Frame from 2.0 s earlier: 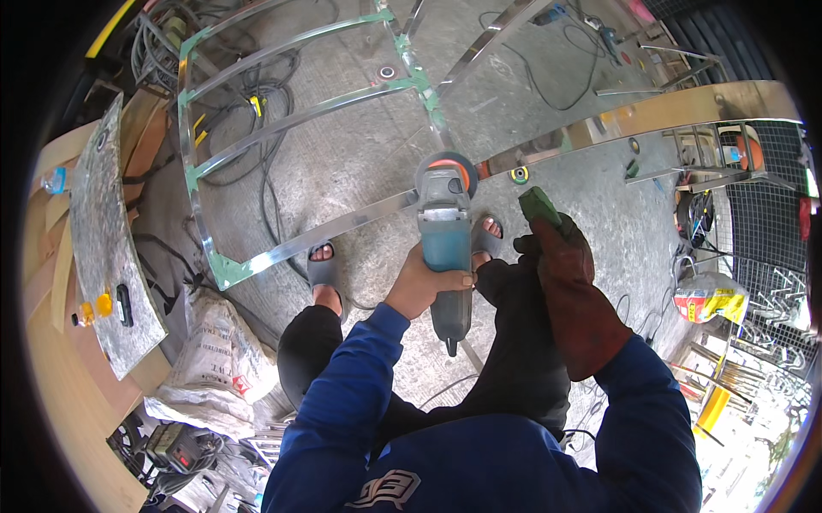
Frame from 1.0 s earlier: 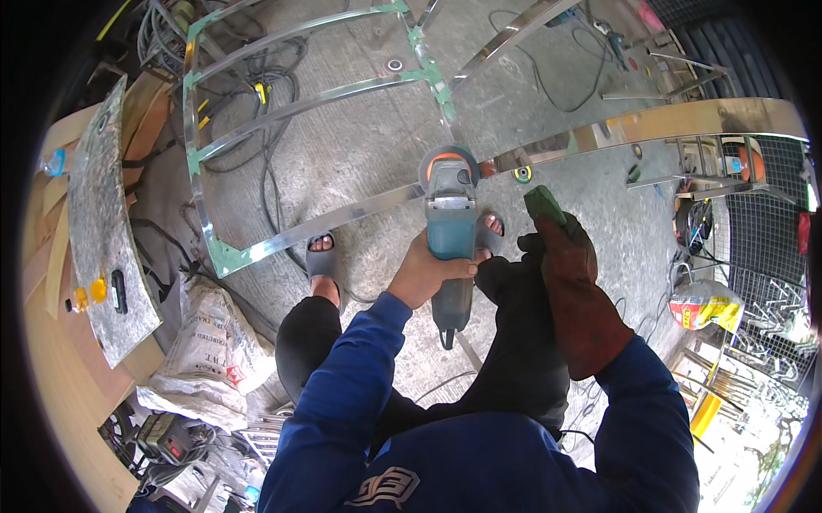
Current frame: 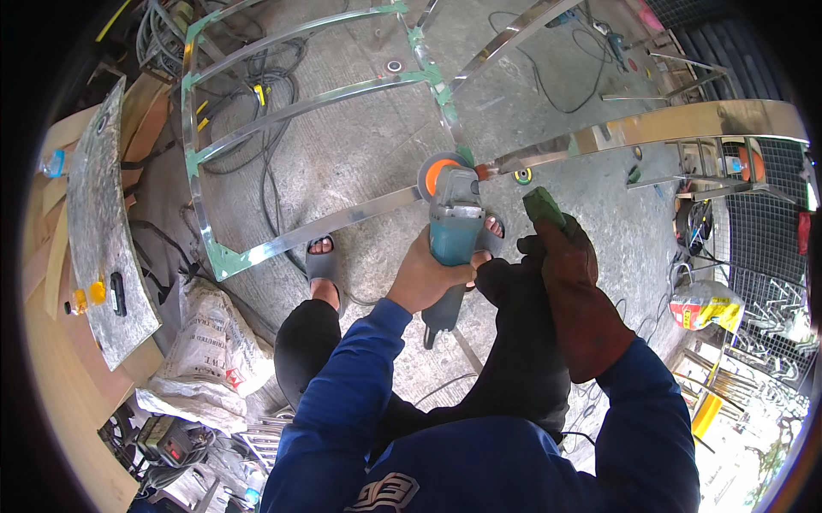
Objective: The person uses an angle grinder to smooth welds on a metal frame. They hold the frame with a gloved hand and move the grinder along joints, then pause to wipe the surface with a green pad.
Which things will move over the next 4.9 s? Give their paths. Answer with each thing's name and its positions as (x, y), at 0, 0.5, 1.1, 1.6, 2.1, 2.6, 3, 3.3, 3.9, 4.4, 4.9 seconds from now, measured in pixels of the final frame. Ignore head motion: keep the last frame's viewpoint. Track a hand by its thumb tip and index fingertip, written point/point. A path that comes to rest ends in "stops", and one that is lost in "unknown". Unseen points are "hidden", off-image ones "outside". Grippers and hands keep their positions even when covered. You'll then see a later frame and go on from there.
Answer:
left hand: (481, 273)/(465, 236) (481, 271)/(471, 238) (476, 268)/(471, 231) (481, 267)/(472, 234) (481, 268)/(469, 232) (479, 280)/(477, 237) (480, 270)/(464, 238) (480, 278)/(468, 246) (475, 284)/(467, 248) (475, 278)/(455, 244) (479, 293)/(478, 252)

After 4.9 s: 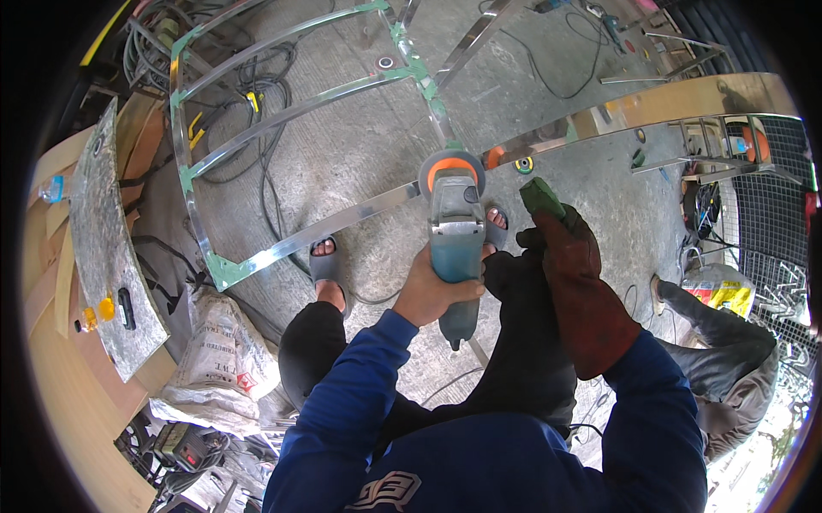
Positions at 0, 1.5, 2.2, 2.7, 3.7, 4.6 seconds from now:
teal angle grinder with orange disc: (456, 248) (392, 201) (323, 198) (313, 196) (315, 202) (317, 202)
green polishing compound block: (541, 200) (531, 214) (449, 174) (449, 176) (464, 166) (450, 174)
left hand: (478, 290)/(475, 249) (424, 239)/(417, 202) (357, 226)/(345, 184) (347, 221)/(339, 186) stops
right hand: (541, 213)/(538, 210) (527, 230)/(536, 217) (468, 189)/(455, 193) (476, 187)/(462, 203) (504, 181)/(472, 192) (469, 184)/(447, 184)

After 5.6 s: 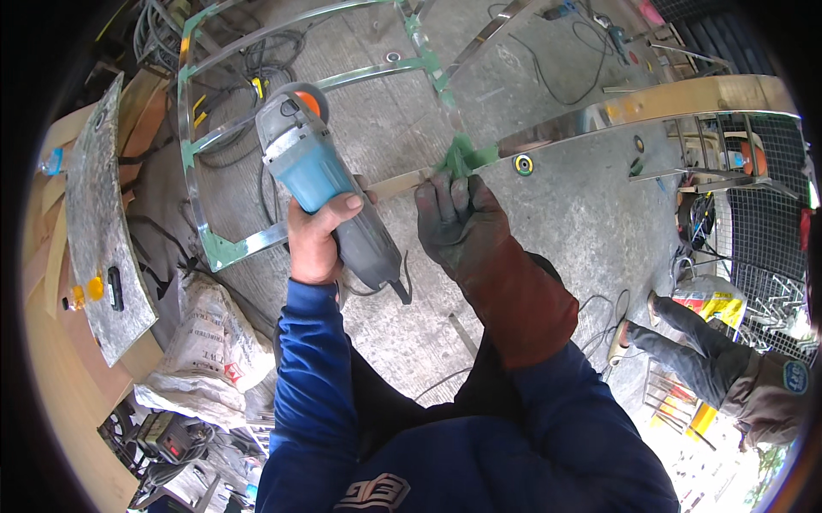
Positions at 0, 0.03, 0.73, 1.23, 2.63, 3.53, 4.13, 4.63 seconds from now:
teal angle grinder with orange disc: (319, 182) (318, 183) (318, 179) (316, 179) (367, 189) (451, 234) (444, 233) (439, 231)
green polishing compound block: (457, 164) (457, 163) (483, 175) (474, 168) (507, 193) (507, 228) (487, 219) (481, 217)
left hand: (353, 204)/(343, 174) (352, 204)/(342, 174) (352, 196)/(344, 168) (348, 195)/(344, 170) (401, 222)/(387, 191) (458, 267)/(444, 235) (455, 265)/(442, 234) (447, 266)/(437, 235)
right hand: (470, 184)/(454, 178) (470, 181)/(454, 176) (472, 204)/(486, 191) (461, 205)/(478, 189) (497, 211)/(504, 210) (506, 218)/(484, 219) (478, 204)/(462, 208) (477, 213)/(463, 214)

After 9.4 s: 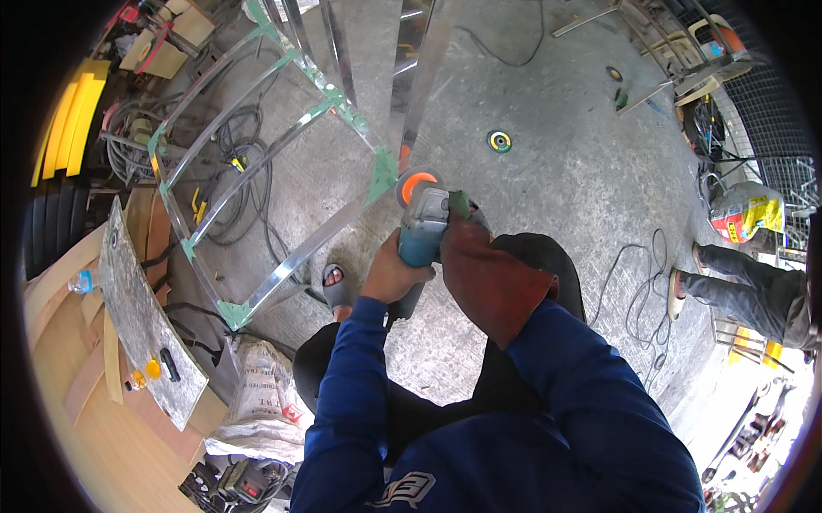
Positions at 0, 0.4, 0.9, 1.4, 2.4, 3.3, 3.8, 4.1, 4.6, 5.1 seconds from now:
teal angle grinder with orange disc: (420, 240) (426, 236) (430, 234) (426, 237) (428, 236) (432, 233) (435, 231) (432, 234) stops
right hand: (449, 207)/(440, 211) (447, 203)/(444, 211) (458, 195)/(444, 205) (456, 191)/(440, 202) (460, 189)/(442, 200) (471, 185)/(452, 198) (467, 192)/(450, 200) (465, 191)/(452, 206) (439, 187)/(419, 195) (454, 193)/(436, 202)

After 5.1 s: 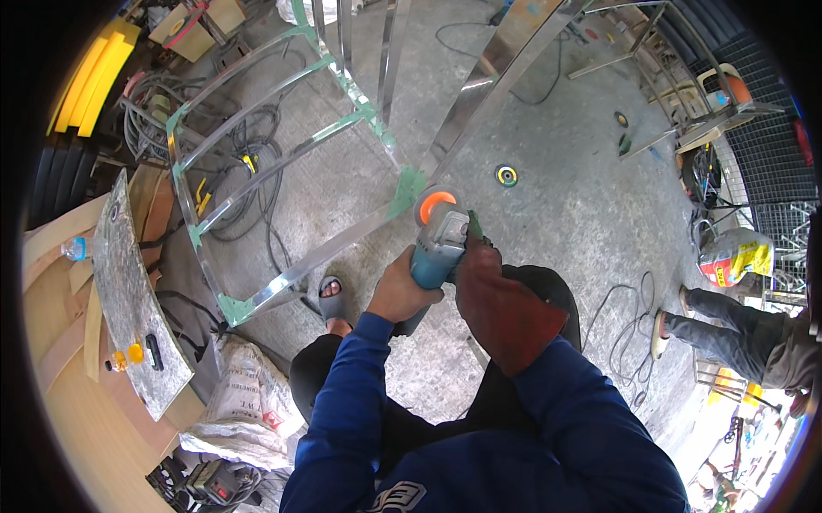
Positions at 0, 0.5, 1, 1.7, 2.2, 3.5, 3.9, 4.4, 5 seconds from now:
green polishing compound block: (474, 226) (478, 224) (485, 218) (488, 218) (484, 218) (475, 214) (478, 219) (484, 213) (478, 225)
right hand: (465, 221)/(445, 227) (477, 212)/(456, 221) (478, 211)/(461, 233) (485, 203)/(463, 220) (476, 219)/(468, 235) (467, 213)/(455, 225) (471, 215)/(460, 232) (481, 203)/(463, 221) (472, 219)/(461, 229)

